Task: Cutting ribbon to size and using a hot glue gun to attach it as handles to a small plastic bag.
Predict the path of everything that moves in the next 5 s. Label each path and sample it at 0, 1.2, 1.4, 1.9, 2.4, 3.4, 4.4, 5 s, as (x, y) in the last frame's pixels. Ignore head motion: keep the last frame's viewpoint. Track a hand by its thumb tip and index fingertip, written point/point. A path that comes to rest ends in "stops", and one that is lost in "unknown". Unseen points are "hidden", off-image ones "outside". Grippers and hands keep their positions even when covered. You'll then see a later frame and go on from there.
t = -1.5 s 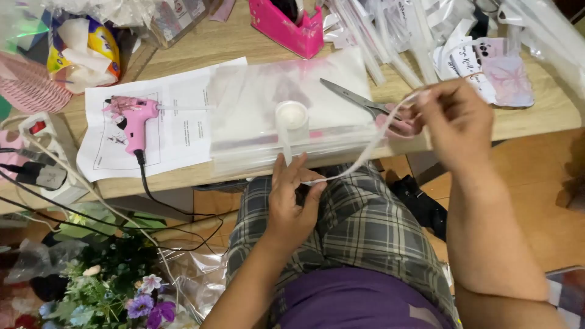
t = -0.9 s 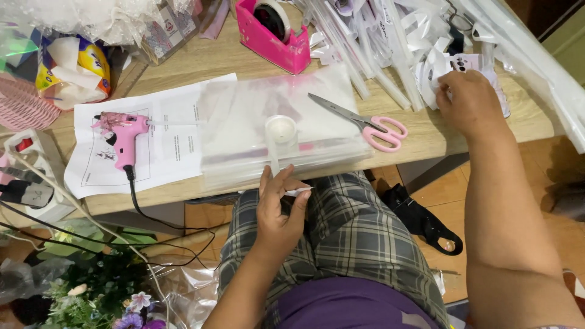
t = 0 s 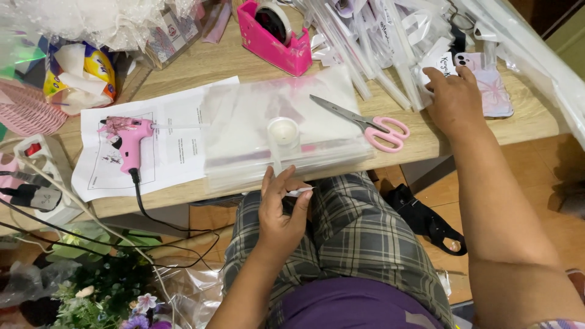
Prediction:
long white ribbon strip: (416, 78) (317, 70) (322, 64) hidden hidden (340, 68) stops
left hand: (307, 193)/(294, 170) (303, 193)/(289, 171) (297, 194)/(284, 174) (292, 194)/(282, 177) (264, 212)/(257, 197) (283, 223)/(274, 215) (273, 187)/(257, 167) (276, 196)/(258, 174)
right hand: (441, 102)/(427, 72) (336, 80)/(330, 75) (341, 79)/(333, 58) (442, 81)/(441, 80) (346, 65)/(357, 32) (295, 162)/(285, 156) (336, 182)/(333, 168) (363, 172)/(360, 156)

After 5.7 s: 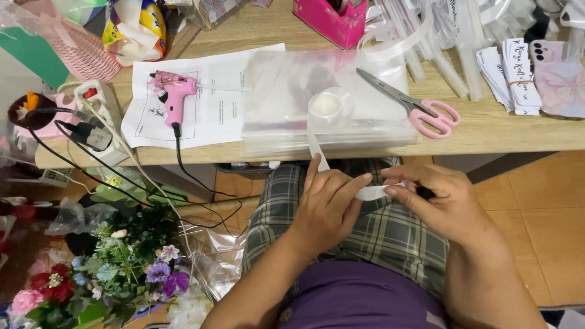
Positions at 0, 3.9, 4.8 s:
white ribbon roll: (327, 107) (294, 119) (359, 162)
left hand: (357, 191)/(367, 178) (301, 138)/(297, 127) (356, 194)/(355, 185)
right hand: (389, 191)/(389, 173) (521, 160)/(543, 151) (354, 191)/(351, 178)

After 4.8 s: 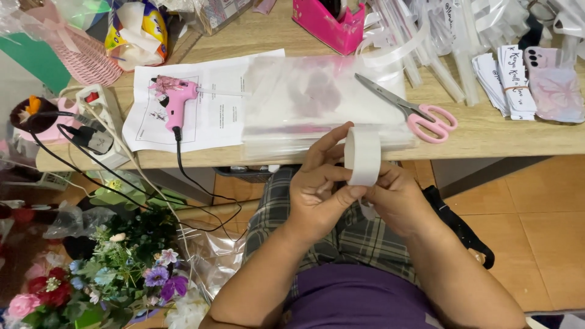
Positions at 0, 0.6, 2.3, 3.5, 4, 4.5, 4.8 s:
white ribbon roll: (363, 156) (181, 108) (267, 82) stops
left hand: (361, 187)/(360, 178) (209, 129)/(209, 139) (318, 130)/(307, 132) (316, 214)/(331, 203) (321, 205)/(335, 192) (334, 214)/(341, 195) (335, 212)/(340, 194)
right hand: (358, 187)/(354, 174) (413, 192)/(415, 179) (539, 293)/(545, 288) unknown

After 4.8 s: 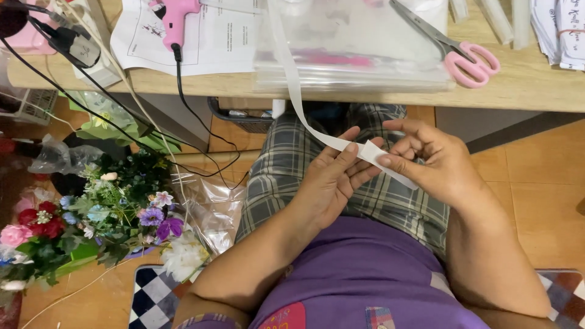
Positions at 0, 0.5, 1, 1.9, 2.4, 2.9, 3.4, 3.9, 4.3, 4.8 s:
pink-handled scissors: (448, 45) (448, 45) (448, 45) (448, 45) (450, 44) (473, 53) (397, 169) (412, 151) (418, 145) (412, 149)
left hand: (354, 148)/(360, 131) (361, 156)/(367, 142) (353, 150)/(368, 141) (341, 145)/(367, 140) (303, 123)/(329, 112) (286, 101)/(309, 87) (285, 81)/(305, 65) (290, 87)/(313, 71) (286, 89)/(309, 72) (286, 91)/(308, 74)
right hand: (381, 161)/(384, 126) (369, 167)/(373, 133) (373, 167)/(374, 130) (378, 159)/(383, 123) (462, 62)/(477, 72) (479, 73)/(491, 84) (407, 191)/(384, 184) (439, 184)/(380, 184) (448, 183)/(383, 180) (439, 182)/(387, 188)

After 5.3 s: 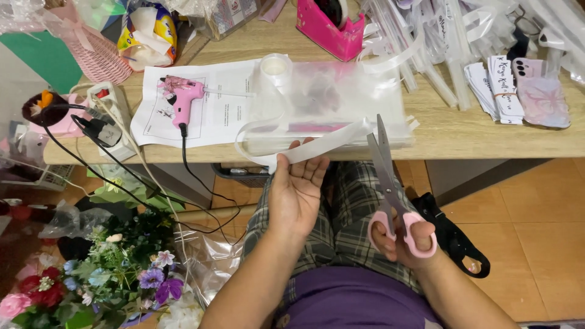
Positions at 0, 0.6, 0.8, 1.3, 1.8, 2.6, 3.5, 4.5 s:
pink-handled scissors: (391, 195) (388, 203) (390, 199) (409, 202) (381, 247) (362, 241) (355, 241) (396, 149)
short white ribbon pieces: hidden hidden hidden hidden hidden hidden (270, 272) (364, 191)
left hand: (278, 157)/(297, 142) (278, 153)/(295, 140) (274, 154)/(292, 140) (303, 166)/(326, 172) (305, 225)/(288, 243) (297, 237)/(290, 265) (296, 243)/(287, 267) (356, 171)/(374, 168)
right hand: (432, 228)/(377, 229) (427, 237)/(374, 233) (430, 236)/(375, 233) (440, 246)/(389, 232) (397, 277)/(392, 261) (381, 269)/(375, 250) (373, 269)/(373, 253) (367, 194)/(380, 174)

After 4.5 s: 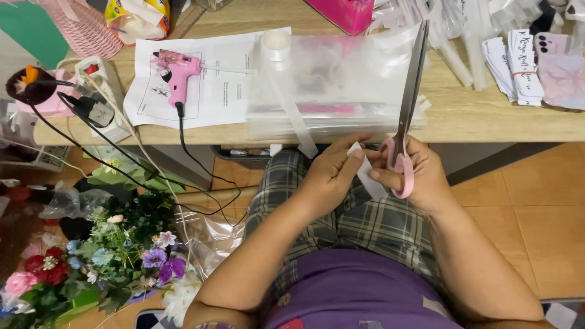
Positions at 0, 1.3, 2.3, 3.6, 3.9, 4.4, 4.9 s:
pink-handled scissors: (404, 128) (405, 123) (372, 135) (356, 136) (354, 137) (363, 143) (352, 168)
short white ribbon pieces: (367, 172) (363, 168) (338, 184) (328, 174) (327, 177) (291, 191) (272, 202)
left hand: (360, 151)/(380, 148) (331, 162)/(343, 153) (320, 162)/(348, 159) (330, 169)/(342, 162) (332, 176)/(341, 165) (295, 195)/(303, 175) (275, 204)/(286, 183)
right hand: (370, 175)/(384, 155) (365, 160)/(378, 158) (337, 166)/(355, 162) (326, 155)/(345, 148) (325, 158)/(343, 151) (355, 167)/(364, 162) (358, 182)/(375, 181)

